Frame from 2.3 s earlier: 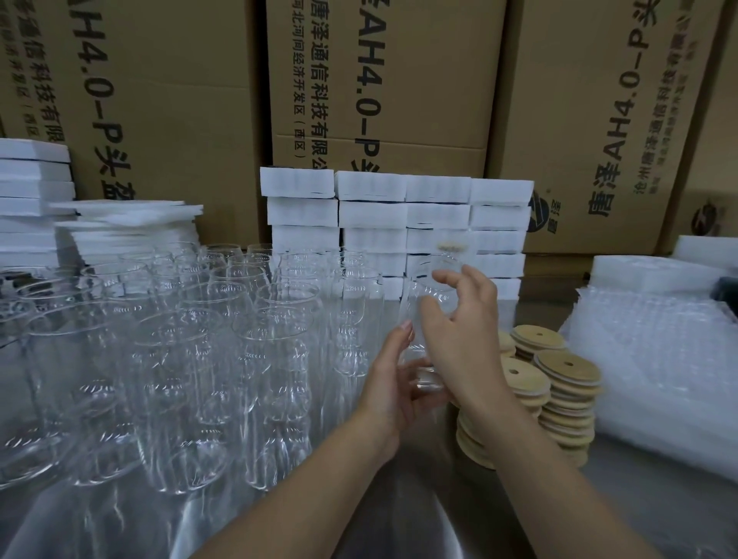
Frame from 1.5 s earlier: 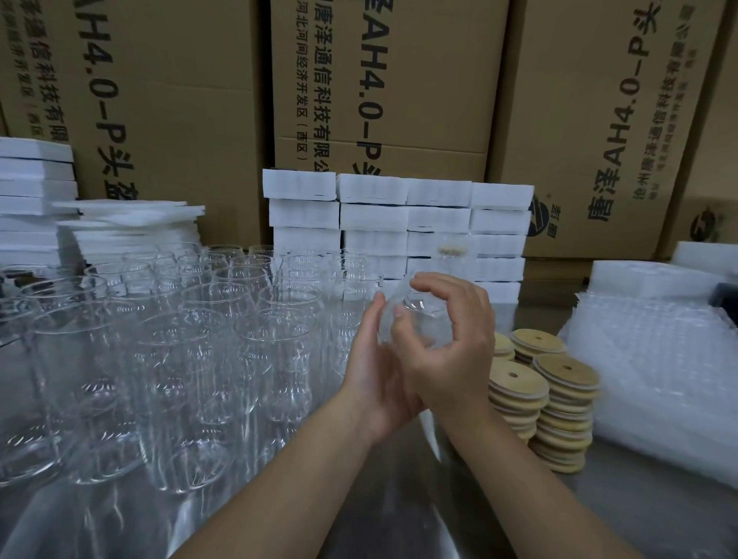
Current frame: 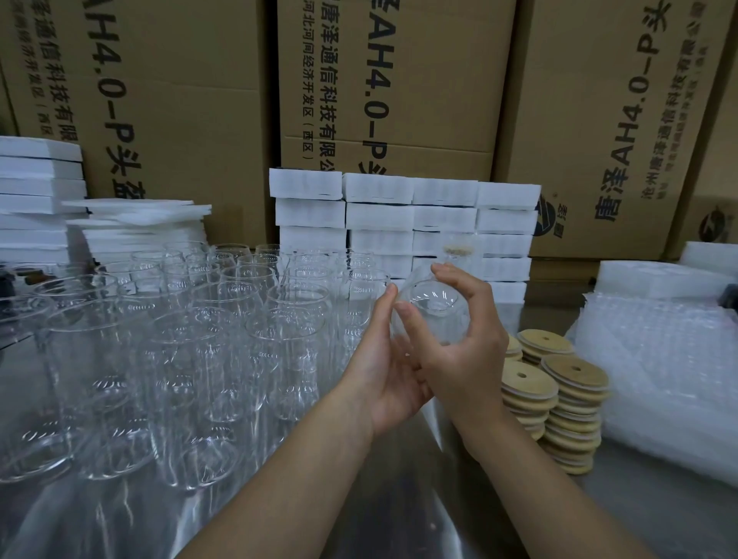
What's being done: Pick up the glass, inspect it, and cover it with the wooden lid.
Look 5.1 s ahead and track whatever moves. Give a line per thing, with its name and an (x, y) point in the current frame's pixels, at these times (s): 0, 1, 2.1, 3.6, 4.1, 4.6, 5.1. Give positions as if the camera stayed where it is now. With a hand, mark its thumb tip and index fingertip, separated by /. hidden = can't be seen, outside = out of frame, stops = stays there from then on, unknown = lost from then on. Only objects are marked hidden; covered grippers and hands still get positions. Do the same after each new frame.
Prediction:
clear glass tumbler: (430, 313) (433, 315) (440, 286) (477, 284) (474, 288) (461, 287) (435, 298)
left hand: (400, 283)/(449, 325) (399, 285)/(454, 331) (460, 325)/(416, 268) (480, 342)/(430, 291) (453, 303)/(433, 300) (410, 292)/(433, 305) (435, 300)/(408, 289)
right hand: (404, 303)/(439, 270) (446, 287)/(441, 273) (455, 274)/(456, 239) (490, 266)/(524, 258) (472, 260)/(512, 256) (454, 267)/(497, 251) (421, 275)/(472, 242)

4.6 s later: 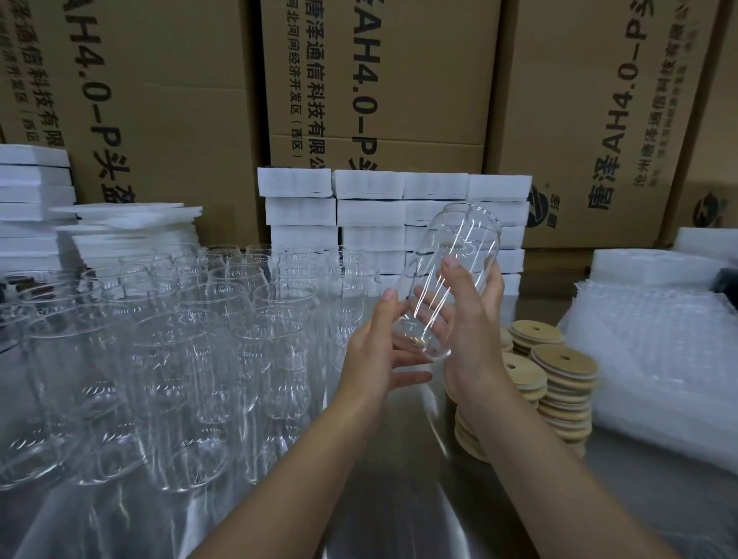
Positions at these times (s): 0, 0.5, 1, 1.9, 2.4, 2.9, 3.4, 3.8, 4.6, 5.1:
clear glass tumbler: (447, 280) (421, 292) (399, 323) (411, 345) (419, 348) (417, 347) (404, 340) (398, 317) (405, 286) (384, 268)
round wooden lid: (504, 337) (504, 337) (490, 300) (469, 243) (447, 260) (424, 281) (407, 274) (404, 258) (414, 226) (387, 209)
bubble wrap bag: hidden hidden hidden hidden hidden hidden hidden (645, 349) (513, 343) (430, 368)
left hand: (395, 286)/(420, 299) (419, 293)/(396, 284) (431, 317)/(389, 308) (439, 352)/(393, 325) (445, 363)/(398, 328) (442, 361)/(398, 322) (433, 346)/(379, 306) (429, 333)/(373, 295) (443, 318)/(370, 268) (427, 299)/(354, 259)
right hand: (438, 260)/(484, 243) (405, 270)/(458, 234) (444, 262)/(444, 260) (441, 238)/(485, 226) (418, 260)/(449, 252) (399, 278)/(396, 258) (385, 276)/(385, 245) (624, 345)/(643, 320) (431, 318)/(438, 306) (371, 389)/(364, 382)

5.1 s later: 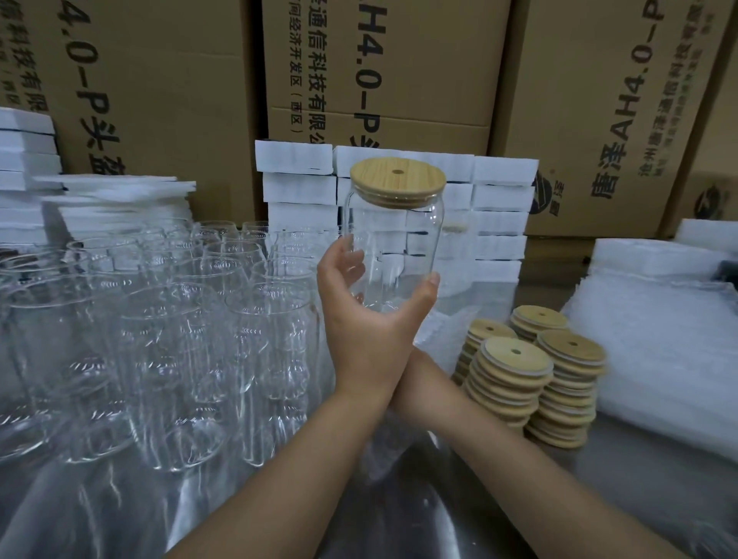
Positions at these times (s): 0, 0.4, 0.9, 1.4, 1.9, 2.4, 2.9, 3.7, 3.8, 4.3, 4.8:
clear glass tumbler: (392, 244) (374, 252) (372, 253) (379, 259) (402, 266) (462, 264) (472, 260) (479, 264) (472, 265) (397, 269) (406, 318)
round wooden lid: (398, 180) (368, 173) (352, 171) (363, 176) (409, 193) (516, 207) (530, 206) (536, 202) (524, 201) (392, 202) (396, 256)
bubble wrap bag: (432, 352) (417, 378) (414, 357) (419, 347) (411, 360) (412, 353) (410, 354) (424, 348) (423, 348) (421, 360) (406, 373)
left hand: (437, 278)/(360, 234) (417, 259)/(349, 231) (413, 262)/(357, 230) (423, 268)/(366, 235) (415, 271)/(376, 239) (390, 264)/(392, 239) (375, 284)/(385, 270) (475, 355)/(422, 217) (472, 354)/(413, 220) (456, 299)/(347, 207) (376, 253)/(337, 214)
right hand: (372, 371)/(364, 364) (340, 434)/(355, 411) (407, 365)/(386, 371) (422, 343)/(420, 276) (378, 323)/(414, 269) (400, 298)/(457, 258) (406, 295)/(469, 256) (433, 275)/(469, 262) (428, 279)/(464, 260) (463, 272)/(461, 229) (376, 320)/(408, 268)

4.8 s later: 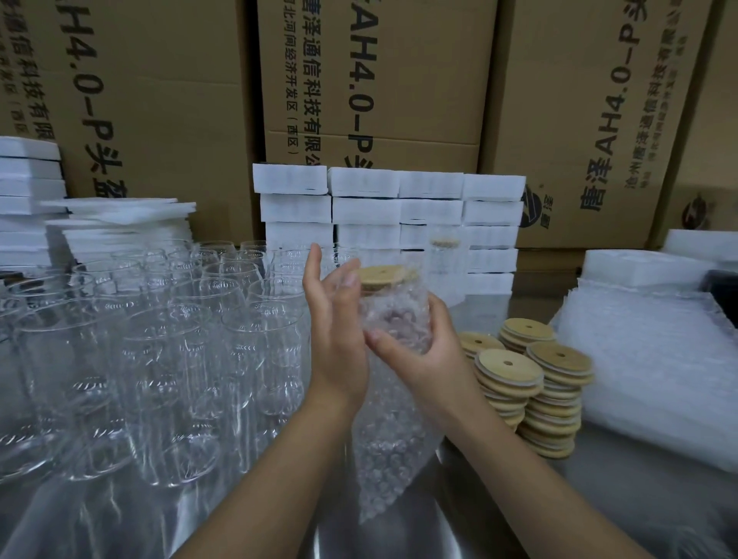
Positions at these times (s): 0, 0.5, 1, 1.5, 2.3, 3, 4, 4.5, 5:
clear glass tumbler: (392, 334) (438, 312) (401, 308) (432, 232) (406, 278) (401, 273) stops
round wooden lid: (382, 277) (467, 263) (405, 277) (439, 185) (405, 242) stops
bubble wrap bag: (392, 386) (431, 321) (403, 297) (434, 223) (407, 270) (399, 264) stops
clear glass tumbler: (270, 402) (270, 402) (270, 402) (270, 402) (270, 402) (270, 402) (392, 308) (373, 312) (400, 321)
left hand: (363, 274)/(327, 237) (456, 336)/(413, 268) (443, 341)/(391, 269) (445, 375)/(404, 320) (445, 395)/(416, 333) (433, 395)/(422, 391) unknown
right hand: (364, 336)/(396, 286) (443, 287)/(475, 261) (359, 309)/(421, 224) (410, 202)/(453, 163) (409, 276)/(401, 246) (260, 303)/(260, 279) (358, 302)/(382, 308) (344, 324)/(403, 267) (382, 316)/(421, 281)

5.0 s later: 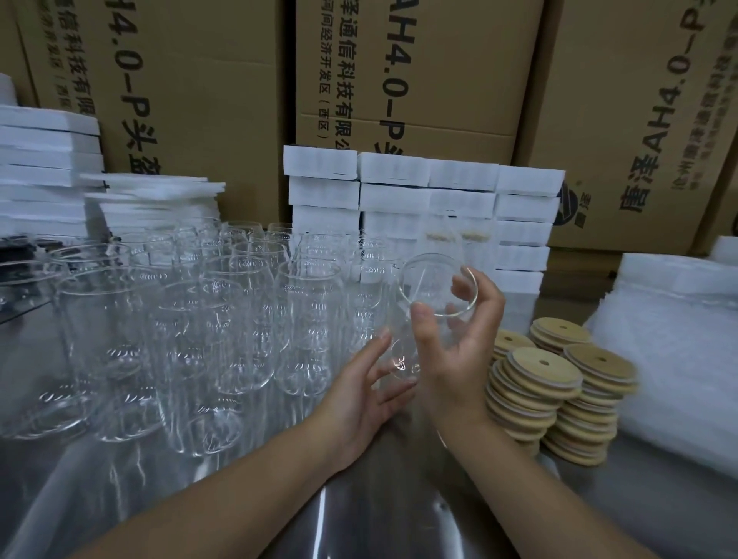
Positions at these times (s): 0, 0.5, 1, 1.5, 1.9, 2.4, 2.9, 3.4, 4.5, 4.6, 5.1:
clear glass tumbler: (430, 311) (401, 333) (420, 309) (417, 311) (421, 326) (421, 329) (414, 324) (437, 343) (396, 339) (396, 339) (403, 345)
left hand: (397, 337)/(401, 334) (367, 318)/(396, 328) (388, 330)/(384, 309) (375, 319)/(397, 318) (394, 337)/(392, 320) (383, 330)/(390, 320) (379, 326)/(405, 339) (429, 399)/(414, 350) (362, 308)/(433, 384) (361, 305)/(433, 386) (365, 315)/(442, 403)
right hand: (416, 304)/(459, 270) (369, 348)/(425, 294) (414, 308)/(453, 255) (461, 284)/(438, 257) (434, 279)/(436, 285) (389, 319)/(407, 278) (381, 343)/(412, 254) (465, 267)/(490, 250) (361, 359)/(382, 286) (360, 361)/(382, 285) (366, 326)/(393, 296)

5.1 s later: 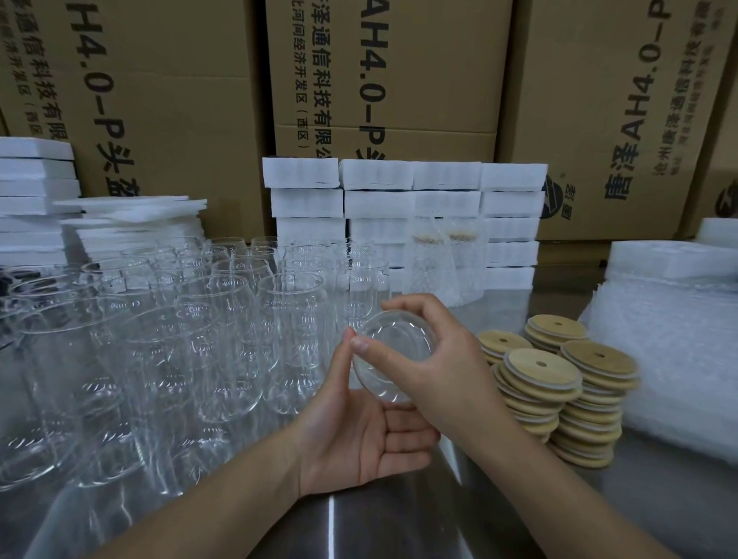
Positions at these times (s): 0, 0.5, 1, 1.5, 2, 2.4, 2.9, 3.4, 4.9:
clear glass tumbler: (395, 355) (396, 356) (393, 359) (435, 317) (422, 318) (430, 322) (444, 317) (437, 322) (398, 366)
left hand: (351, 329)/(439, 416) (353, 325)/(435, 418) (358, 329)/(442, 416) (392, 349)/(444, 376) (403, 388)/(420, 339) (398, 384)/(404, 317) (405, 359)/(426, 334) (429, 404)/(386, 336) (413, 401)/(397, 346)
right hand: (351, 343)/(379, 307) (378, 322)/(379, 308) (388, 312)/(375, 310) (395, 335)/(378, 346) (395, 314)/(433, 251) (412, 290)/(458, 259) (424, 287)/(481, 263) (423, 299)/(496, 267) (464, 266)/(477, 277)

